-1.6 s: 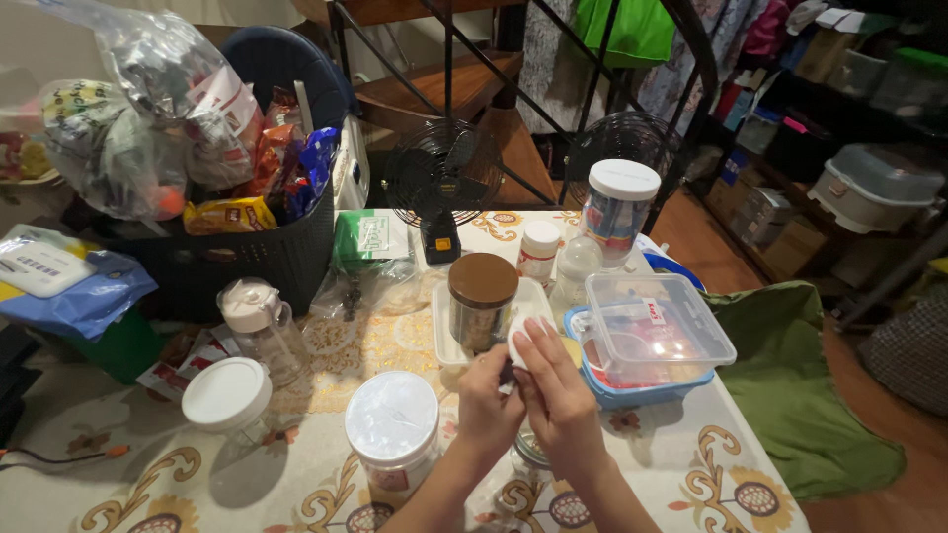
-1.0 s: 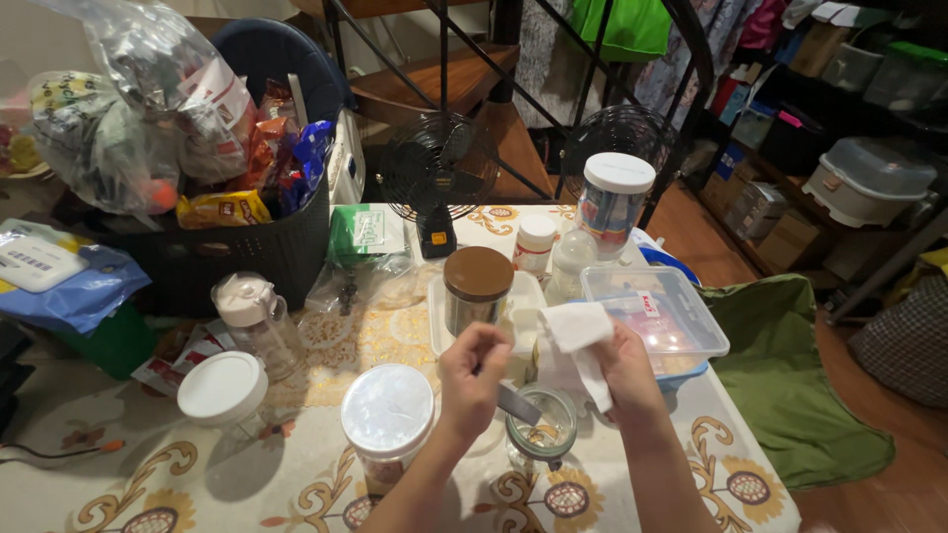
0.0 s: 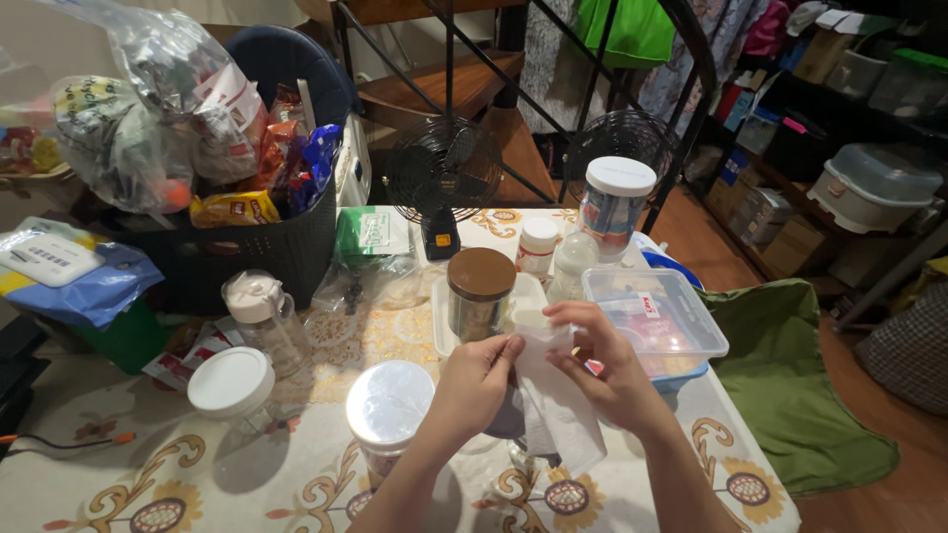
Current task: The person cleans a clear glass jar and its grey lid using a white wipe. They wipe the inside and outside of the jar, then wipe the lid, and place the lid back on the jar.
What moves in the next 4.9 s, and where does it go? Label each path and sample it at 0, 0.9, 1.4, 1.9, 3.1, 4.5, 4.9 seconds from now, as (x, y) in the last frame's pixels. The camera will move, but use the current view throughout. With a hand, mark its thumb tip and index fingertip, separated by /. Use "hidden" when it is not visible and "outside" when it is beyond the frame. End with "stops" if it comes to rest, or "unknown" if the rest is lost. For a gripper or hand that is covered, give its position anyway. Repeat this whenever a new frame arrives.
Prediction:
grey jar lid: (507, 417) (506, 434) (506, 438) (500, 453) (499, 450) (511, 340) (506, 345)
white wipe: (555, 395) (554, 426) (564, 418) (549, 399) (539, 388) (539, 339) (516, 303)
left hand: (519, 341)/(516, 366) (530, 370)/(524, 377) (532, 380)/(531, 368) (537, 387)/(527, 398) (533, 391)/(537, 385) (519, 358)/(517, 328) (508, 358)/(507, 332)
right hand: (550, 358)/(553, 321) (550, 375)/(554, 355) (556, 355)/(562, 351) (561, 334)/(567, 319) (559, 390)/(546, 353) (552, 347)/(538, 306) (545, 353)/(529, 310)

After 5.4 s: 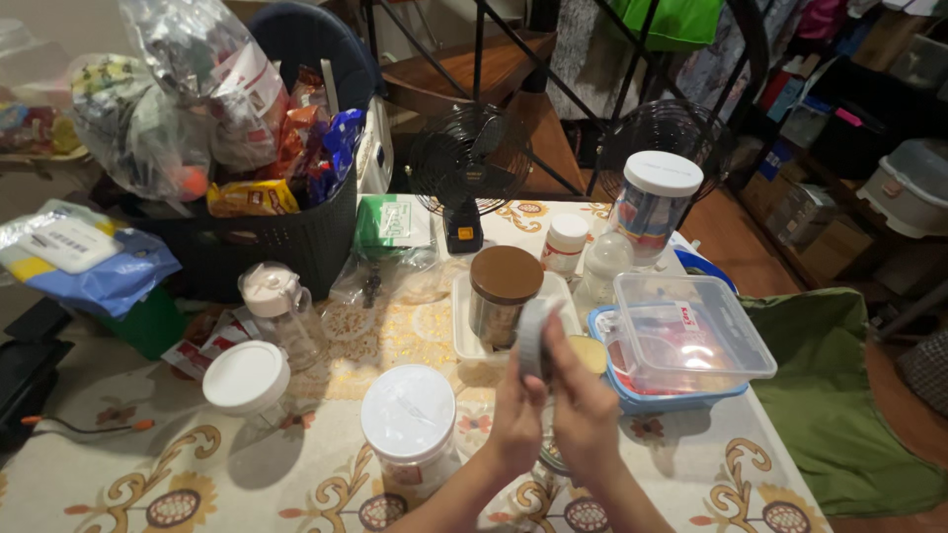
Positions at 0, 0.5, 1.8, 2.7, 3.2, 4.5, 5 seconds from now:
white wipe: (551, 314) (555, 329) (548, 341) (540, 364) (557, 344) (554, 341) (544, 359)
left hand: (534, 376)/(536, 332) (510, 351)/(539, 333) (497, 356)/(526, 346) (504, 355)/(520, 346) (503, 363)/(524, 353) (502, 358)/(526, 351) (490, 347)/(511, 329)
right hand: (558, 375)/(555, 325) (566, 395)/(542, 335) (569, 383)/(555, 335) (556, 425)/(535, 367) (571, 407)/(553, 341) (579, 406)/(553, 340) (590, 404)/(560, 360)

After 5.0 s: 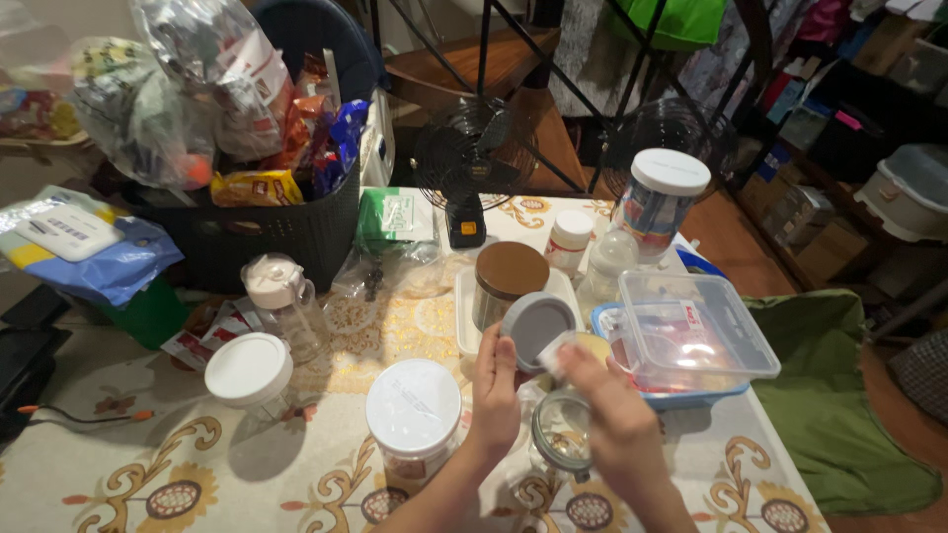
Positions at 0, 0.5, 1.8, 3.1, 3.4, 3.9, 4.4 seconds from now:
grey jar lid: (538, 330) (543, 350) (561, 369) (569, 377) (571, 387) (579, 356) (575, 354)
white wipe: (557, 354) (579, 363) (580, 382) (601, 362) (595, 372) (621, 370) hidden
left hand: (502, 341)/(524, 324) (514, 352)/(504, 312) (554, 387)/(565, 327) (568, 370)/(556, 342) (575, 381)/(574, 364) (572, 365)/(563, 339) (537, 364)/(555, 341)
right hand: (602, 400)/(573, 355) (578, 389)/(583, 351) (581, 387)/(564, 372) (607, 392)/(595, 352) (609, 391)/(591, 348) (625, 395)/(635, 342) (589, 415)/(576, 362)

